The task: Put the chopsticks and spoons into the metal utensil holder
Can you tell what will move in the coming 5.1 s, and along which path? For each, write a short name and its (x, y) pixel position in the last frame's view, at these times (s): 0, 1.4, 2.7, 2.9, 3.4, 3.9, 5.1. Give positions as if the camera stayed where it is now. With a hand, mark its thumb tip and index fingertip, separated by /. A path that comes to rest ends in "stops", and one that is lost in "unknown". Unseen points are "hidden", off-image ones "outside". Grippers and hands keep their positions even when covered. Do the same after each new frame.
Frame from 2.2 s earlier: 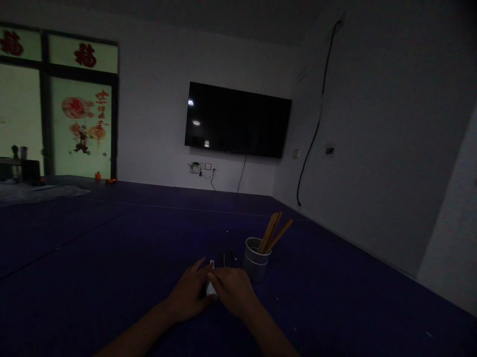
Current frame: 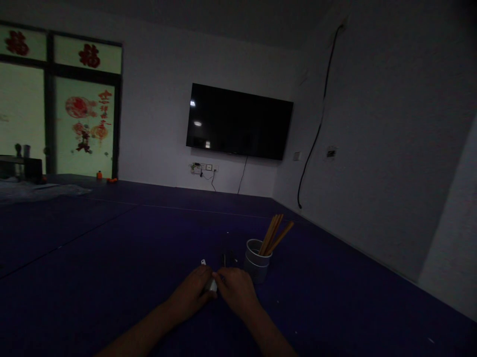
white ceramic soup spoon: (211, 282) (210, 261) (215, 268) (217, 269) (269, 245) (265, 253) hidden
left hand: (214, 296)/(218, 279) (213, 282)/(208, 247) (217, 283)/(226, 269) (219, 285)/(229, 268) (212, 284)/(226, 266) (212, 286)/(227, 269) (214, 291)/(225, 282)
right hand: (215, 274)/(217, 283) (214, 274)/(212, 281) (220, 269)/(216, 258) (224, 265)/(217, 262) (292, 246)/(285, 241) (279, 245)/(272, 246) (272, 249)/(270, 248)

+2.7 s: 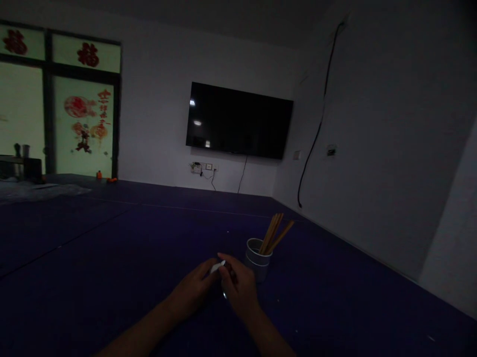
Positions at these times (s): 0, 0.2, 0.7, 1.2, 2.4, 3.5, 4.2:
white ceramic soup spoon: (216, 268) (218, 268) (270, 244) (266, 252) hidden (270, 254) (270, 254)
larger metal spoon: (224, 294) (224, 294) (224, 294) (224, 294) (224, 294) (225, 281) (225, 273)
left hand: (217, 282)/(227, 269) (219, 284)/(229, 267) (212, 284)/(227, 265) (213, 286)/(227, 268) (214, 290)/(226, 281) (214, 286)/(217, 292) (212, 283)/(212, 290)
right hand: (221, 268)/(216, 258) (225, 264)/(218, 261) (293, 245)/(286, 240) (280, 244)/(273, 245) (272, 249)/(271, 247) (221, 270)/(226, 273) (222, 284)/(229, 284)

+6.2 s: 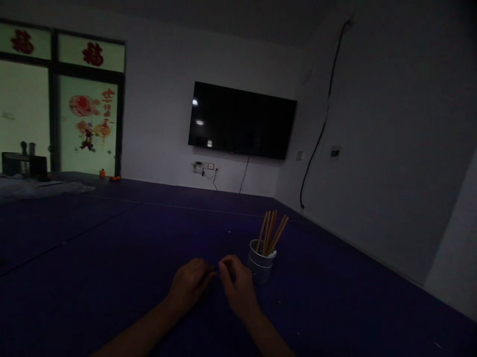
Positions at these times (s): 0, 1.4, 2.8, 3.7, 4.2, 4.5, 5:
larger metal spoon: (214, 268) (282, 246) stops
smaller metal spoon: (239, 282) (239, 282) hidden (234, 259) (206, 253) (206, 257) (232, 271)
left hand: (212, 273)/(211, 275) (215, 278)/(217, 273) (215, 281)/(219, 279) (216, 281)/(217, 283) (211, 269)/(214, 267) (209, 271)/(210, 272) (217, 283)/(221, 271)
right hand: (221, 264)/(217, 269) (279, 247)/(276, 251) (236, 278)/(237, 280) (239, 273)/(239, 276) (218, 274)/(215, 277) (217, 272)/(210, 273) (232, 273)/(225, 274)

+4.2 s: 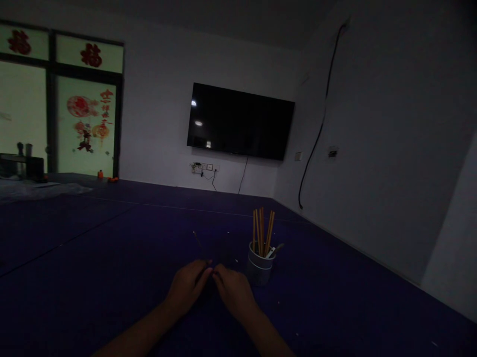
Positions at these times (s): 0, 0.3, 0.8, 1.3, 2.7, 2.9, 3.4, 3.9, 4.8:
white ceramic soup spoon: (270, 254) (270, 254) (270, 254) (270, 254) (270, 254) (270, 254) (270, 254) (258, 254) (237, 253)
larger metal spoon: (277, 249) (277, 249) (277, 249) (277, 249) (277, 249) (277, 249) (277, 249) (267, 249) (249, 250)
smaller metal spoon: (205, 254) (205, 258) (231, 272) (275, 247) hidden hidden hidden hidden hidden
metal utensil holder: (259, 264) (259, 264) (259, 264) (259, 264) (259, 264) (259, 264) (259, 264) (259, 261) (230, 262)
bunch of wooden chopsticks: (262, 238) (262, 238) (262, 238) (262, 238) (262, 238) (262, 238) (262, 238) (260, 237) (227, 237)
left hand: (210, 271)/(213, 268) (208, 272)/(209, 273) (215, 284)/(220, 272) (215, 282)/(220, 275) (217, 283)/(220, 283) (214, 282)/(211, 289) (208, 287)/(205, 296) (212, 283)/(203, 296) (220, 285)/(213, 249)
right hand: (216, 276)/(213, 279) (215, 273)/(209, 275) (231, 274)/(224, 275) (274, 247)/(268, 248) (255, 253)/(258, 247) (221, 269)/(225, 279) (215, 275)/(221, 288) (251, 249)/(267, 240) (220, 261)/(252, 240)

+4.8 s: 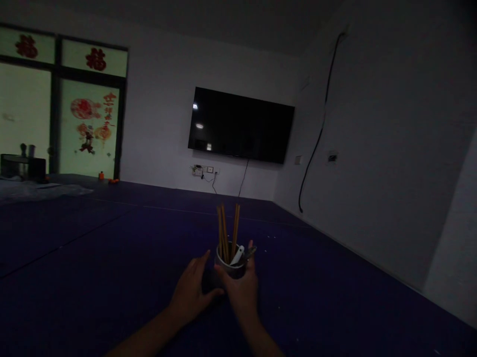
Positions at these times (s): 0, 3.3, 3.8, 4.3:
metal utensil holder: (230, 266) (160, 244) stops
bunch of wooden chopsticks: (227, 241) (156, 216) stops
left hand: (220, 290)/(212, 253) (165, 218)/(161, 214) (167, 222)/(164, 214) (170, 223)/(165, 218)
right hand: (220, 265)/(252, 243) (218, 270)/(215, 261) (217, 272)/(213, 264) (217, 272)/(213, 266)

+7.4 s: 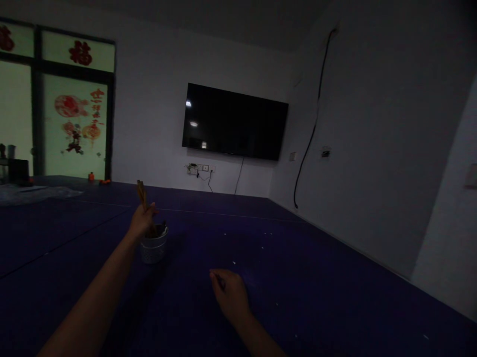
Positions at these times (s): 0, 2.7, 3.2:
bunch of wooden chopsticks: (146, 210) hidden (115, 255)

